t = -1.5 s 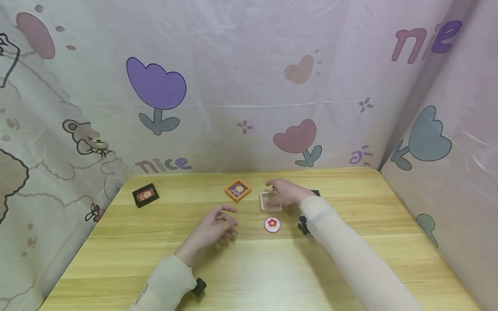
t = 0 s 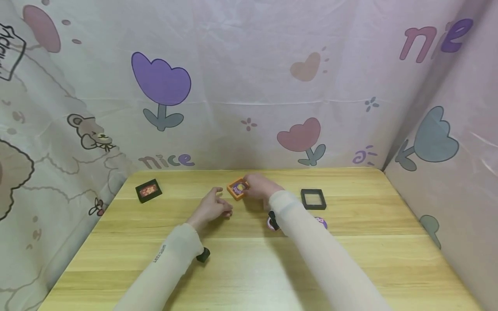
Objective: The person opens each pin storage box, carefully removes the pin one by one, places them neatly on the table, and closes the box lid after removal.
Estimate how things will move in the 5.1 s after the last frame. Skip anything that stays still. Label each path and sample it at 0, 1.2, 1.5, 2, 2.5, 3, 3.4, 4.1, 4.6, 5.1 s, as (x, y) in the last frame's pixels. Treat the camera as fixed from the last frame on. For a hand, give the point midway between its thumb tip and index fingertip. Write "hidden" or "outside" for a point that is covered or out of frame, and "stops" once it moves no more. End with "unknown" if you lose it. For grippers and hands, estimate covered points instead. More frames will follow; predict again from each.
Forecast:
orange square pin box: (239, 188) (229, 196) (229, 197) (229, 199) (229, 206) (231, 213) (235, 217) (245, 217) (255, 218) (259, 220)
round purple and yellow pin: (239, 187) (229, 196) (229, 197) (229, 199) (229, 205) (231, 212) (235, 216) (245, 216) (254, 217) (259, 220)
left hand: (221, 199) (219, 201) (216, 204) (217, 205) (220, 211) (221, 219) (225, 223) (233, 220) (242, 219) (246, 222)
right hand: (238, 189) (229, 197) (230, 194) (230, 197) (233, 205) (234, 215) (237, 222) (239, 218) (247, 221) (254, 223)

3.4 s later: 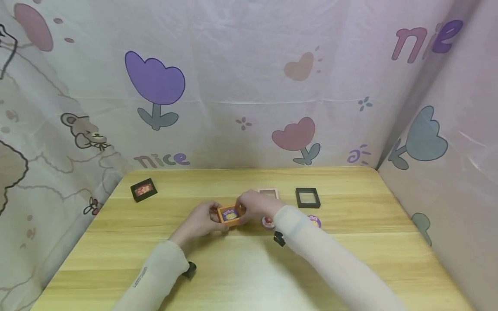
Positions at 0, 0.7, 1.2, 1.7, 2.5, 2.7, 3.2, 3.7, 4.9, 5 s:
orange square pin box: (230, 216) (240, 215) (248, 217) (253, 218) (255, 218) (256, 219) (257, 218) (257, 218) (260, 213) (260, 212)
round purple and yellow pin: (230, 214) (240, 214) (248, 216) (253, 218) (256, 217) (256, 218) (258, 217) (257, 217) (259, 211) (259, 209)
left hand: (220, 221) (228, 219) (236, 218) (240, 220) (243, 221) (244, 222) (247, 222) (247, 220) (246, 215) (246, 214)
right hand: (232, 220) (233, 216) (241, 220) (248, 222) (254, 223) (257, 225) (259, 225) (260, 224) (257, 215) (256, 212)

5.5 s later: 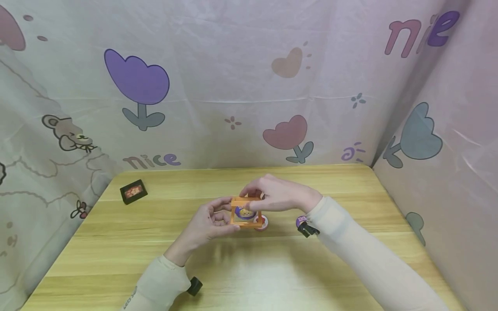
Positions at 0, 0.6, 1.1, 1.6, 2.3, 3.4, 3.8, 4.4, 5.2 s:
orange square pin box: (247, 213) (246, 208) (243, 209) (239, 214) (235, 213) (225, 203) (225, 203) (226, 204) (201, 199)
round purple and yellow pin: (246, 212) (245, 211) (243, 215) (239, 221) (234, 220) (225, 211) (226, 212) (226, 211) (233, 206)
left hand: (232, 215) (231, 215) (229, 218) (226, 211) (220, 210) (210, 203) (209, 204) (210, 204) (184, 199)
right hand: (239, 205) (239, 197) (236, 197) (230, 199) (227, 199) (221, 214) (217, 216) (216, 214) (223, 207)

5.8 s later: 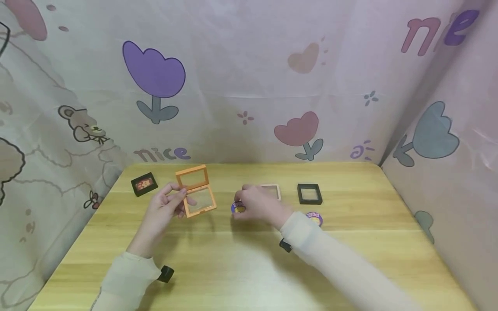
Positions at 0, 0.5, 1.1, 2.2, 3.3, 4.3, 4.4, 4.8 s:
orange square pin box: (196, 191) (200, 192) (203, 192) (207, 194) (225, 203) (234, 200) stops
round purple and yellow pin: (238, 208) (228, 216) (227, 217) stops
left hand: (180, 193) (184, 194) (187, 193) (190, 193) (210, 200) (219, 210) stops
right hand: (231, 212) (226, 221) (223, 224) (222, 216) (231, 185) (237, 181) stops

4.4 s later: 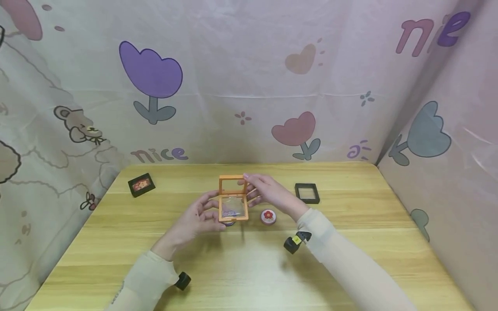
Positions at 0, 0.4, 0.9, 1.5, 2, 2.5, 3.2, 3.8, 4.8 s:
left hand: (217, 210) (217, 209) (217, 208) (216, 206) (215, 205) (215, 202) (217, 203) (216, 204) (202, 211)
right hand: (236, 181) (238, 182) (238, 188) (235, 198) (233, 203) (231, 203) (233, 201) (231, 203) (223, 197)

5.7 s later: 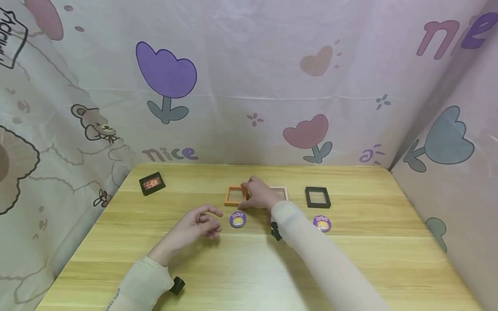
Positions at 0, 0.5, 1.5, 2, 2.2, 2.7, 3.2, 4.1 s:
left hand: (213, 222) (213, 220) (178, 197) (159, 189) (150, 187) (139, 184) (140, 182) (146, 187)
right hand: (233, 197) (234, 196) (221, 194) (196, 215) (190, 221) (187, 227) (187, 228) (190, 230)

